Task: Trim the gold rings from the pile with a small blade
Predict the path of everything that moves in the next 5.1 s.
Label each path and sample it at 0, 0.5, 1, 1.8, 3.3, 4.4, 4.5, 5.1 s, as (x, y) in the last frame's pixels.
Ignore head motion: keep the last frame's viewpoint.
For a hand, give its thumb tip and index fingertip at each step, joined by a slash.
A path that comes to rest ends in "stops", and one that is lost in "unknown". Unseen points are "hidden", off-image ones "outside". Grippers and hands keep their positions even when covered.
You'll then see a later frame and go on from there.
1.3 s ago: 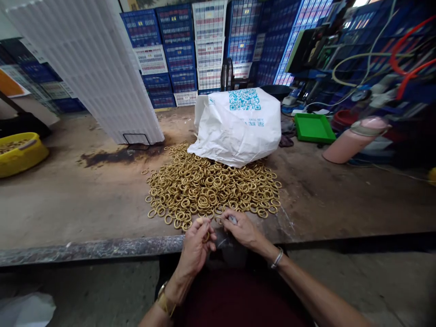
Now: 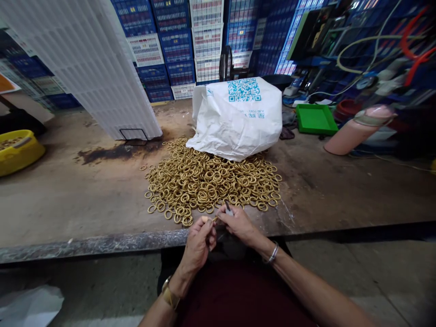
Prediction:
small blade with grey handle: (228, 210) (220, 224) (211, 204) (229, 201) (228, 209) (220, 224) (220, 224) (221, 204)
gold ring: (215, 220) (212, 222) (204, 227) hidden hidden hidden hidden hidden
gold ring: hidden hidden hidden (215, 207) (215, 218) (213, 221) (213, 221) (210, 227)
left hand: (212, 220)/(212, 227) (213, 221)/(212, 229) (202, 222)/(204, 229) (208, 214)/(209, 209) (214, 218)/(219, 225) (215, 218)/(214, 229) (215, 219)/(213, 229) (207, 220)/(209, 223)
right hand: (218, 214)/(219, 218) (220, 225)/(217, 228) (210, 205)/(207, 199) (219, 203)/(219, 206) (217, 211)/(220, 218) (223, 226)/(219, 229) (223, 226)/(219, 228) (221, 206)/(222, 203)

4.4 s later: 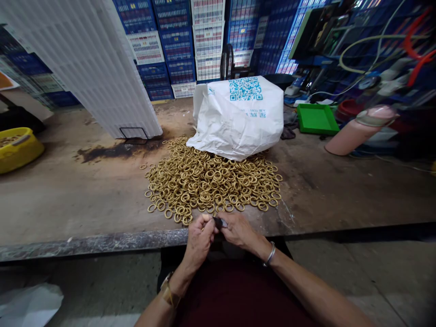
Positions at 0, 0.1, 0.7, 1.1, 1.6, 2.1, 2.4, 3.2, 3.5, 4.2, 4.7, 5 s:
small blade with grey handle: (221, 223) (221, 223) (221, 204) (227, 205) (232, 204) (230, 207) (232, 208) (225, 204) (218, 199) (232, 196) stops
gold ring: hidden hidden hidden hidden (218, 213) (217, 214) (218, 215) (215, 222) hidden hidden hidden hidden
left hand: (215, 218)/(215, 228) (215, 219)/(214, 229) (208, 220)/(209, 223) (208, 216)/(209, 222) (218, 217)/(221, 215) (217, 214)/(217, 223) (216, 215)/(217, 221) (214, 220)/(215, 228) (210, 219)/(210, 221) (216, 212)/(217, 210) (221, 206)/(224, 208) (219, 206)/(220, 213)
right hand: (223, 226)/(219, 228) (223, 226)/(219, 228) (222, 205)/(222, 202) (224, 206)/(224, 207) (220, 208)/(220, 210) (218, 211)/(220, 214) (223, 210)/(222, 214) (224, 205)/(223, 203) (221, 200)/(220, 199) (223, 198)/(221, 199) (220, 200)/(222, 204) (221, 200)/(224, 207)

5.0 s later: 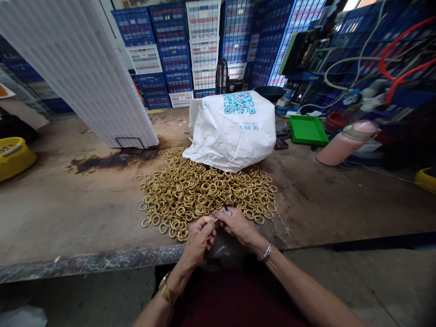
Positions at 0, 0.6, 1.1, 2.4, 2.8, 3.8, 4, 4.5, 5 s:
small blade with grey handle: (227, 212) (219, 224) (216, 219) (221, 218) (220, 225) (222, 223) (222, 229) (217, 232) (213, 214)
gold ring: (215, 221) (210, 224) (208, 229) hidden hidden hidden hidden hidden hidden
gold ring: hidden hidden hidden (210, 227) (208, 233) (212, 239) (210, 239) (208, 239) (213, 242)
left hand: (214, 221)/(216, 228) (210, 221)/(212, 227) (209, 225)/(210, 233) (206, 227)/(205, 230) (208, 230)/(209, 234) (212, 238)/(213, 241) (211, 236)/(211, 240) (210, 238)/(210, 242) (212, 250)/(211, 243)
right hand: (216, 214)/(220, 221) (220, 226)/(218, 230) (223, 223)/(220, 222) (212, 224)/(214, 226) (210, 230)/(209, 228) (213, 226)/(215, 232) (217, 230)/(219, 236) (223, 234)/(219, 235) (218, 214)/(216, 213)

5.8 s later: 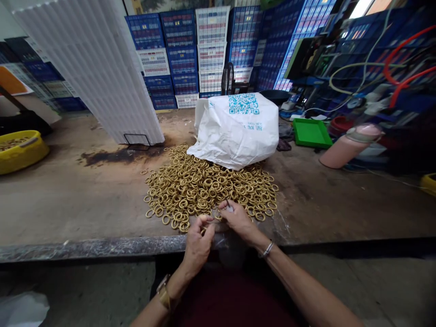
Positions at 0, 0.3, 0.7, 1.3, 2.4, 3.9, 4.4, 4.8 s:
small blade with grey handle: (229, 207) (229, 211) (228, 213) (220, 226) (226, 204) (227, 222) (219, 223) (211, 214)
gold ring: (217, 214) (217, 221) (216, 223) (213, 225) hidden hidden hidden hidden
gold ring: hidden hidden hidden hidden hidden (214, 226) (213, 229) (205, 235)
left hand: (216, 225)/(214, 223) (218, 224)/(219, 225) (215, 223)/(216, 230) (215, 227)/(214, 235) (223, 263)/(228, 258) (212, 225)/(213, 233) (213, 229)/(213, 238) (204, 230)/(203, 235)
right hand: (221, 212)/(219, 211) (217, 214)/(220, 218) (217, 216)/(220, 222) (224, 228)/(219, 230) (227, 205)/(225, 203) (221, 224)/(219, 228) (223, 229)/(218, 227) (213, 217)/(214, 214)

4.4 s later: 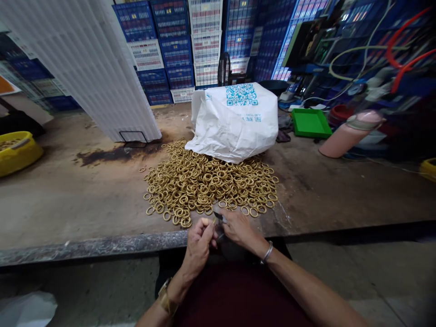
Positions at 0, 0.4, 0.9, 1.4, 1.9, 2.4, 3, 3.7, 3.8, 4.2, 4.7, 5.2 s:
small blade with grey handle: (220, 217) (212, 209) (220, 205) (226, 207) (228, 206) (227, 206) (225, 206) (215, 220) (215, 220) (215, 211) (216, 212) (220, 214)
gold ring: (215, 223) (207, 229) (200, 233) hidden hidden hidden hidden hidden hidden hidden hidden hidden
gold ring: hidden hidden hidden (214, 213) (215, 211) (213, 214) (210, 216) (206, 217) (206, 218) (213, 229) (199, 240) hidden
left hand: (215, 224)/(215, 232) (205, 225)/(205, 230) (201, 216)/(203, 224) (216, 221)/(213, 211) (210, 218)/(212, 210) (215, 218)/(218, 219) (208, 216)/(210, 223) (207, 215)/(208, 222) (206, 215)/(208, 224) (206, 227)/(207, 237) (202, 221)/(205, 228) (199, 218)/(199, 225)
right hand: (225, 222)/(220, 221) (214, 211)/(215, 209) (218, 206)/(218, 208) (219, 210)/(216, 208) (221, 209)/(216, 209) (216, 210)/(216, 212) (216, 210)/(217, 215) (219, 222)/(217, 224) (219, 223)/(216, 224) (218, 217)/(215, 218) (205, 219)/(209, 227) (212, 217)/(213, 220)

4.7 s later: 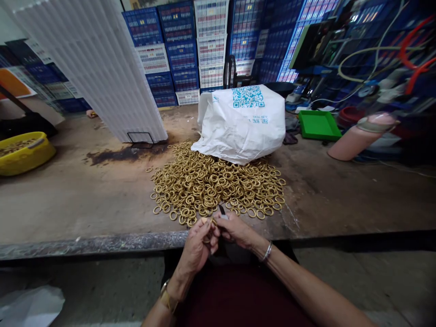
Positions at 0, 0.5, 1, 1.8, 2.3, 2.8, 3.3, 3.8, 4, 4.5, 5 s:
small blade with grey handle: (223, 213) (227, 215) (225, 216) (225, 221) (220, 218) (211, 208) (227, 202) (234, 202) (232, 204) (230, 209) (226, 220)
gold ring: (213, 221) (214, 220) (213, 225) (215, 224) (214, 225) (215, 231) (210, 233) hidden hidden hidden hidden
gold ring: hidden hidden hidden hidden hidden hidden (217, 204) (220, 210) (222, 216) (219, 217) (219, 218)
left hand: (209, 221)/(212, 229) (206, 218)/(206, 225) (212, 222)/(211, 227) (214, 223)/(216, 228) (215, 223)/(214, 230) (214, 233)/(214, 231) (209, 226)/(211, 226) (217, 215)/(217, 207) (223, 218)/(225, 213) (220, 217)/(221, 227) (218, 216)/(219, 226)
right hand: (212, 219)/(215, 227) (218, 218)/(220, 221) (216, 221)/(218, 222) (224, 224)/(222, 227) (226, 222)/(224, 221) (215, 210)/(210, 202) (221, 202)/(221, 205) (224, 209)/(224, 206) (224, 215)/(224, 212) (220, 212)/(224, 217) (226, 223)/(223, 226)

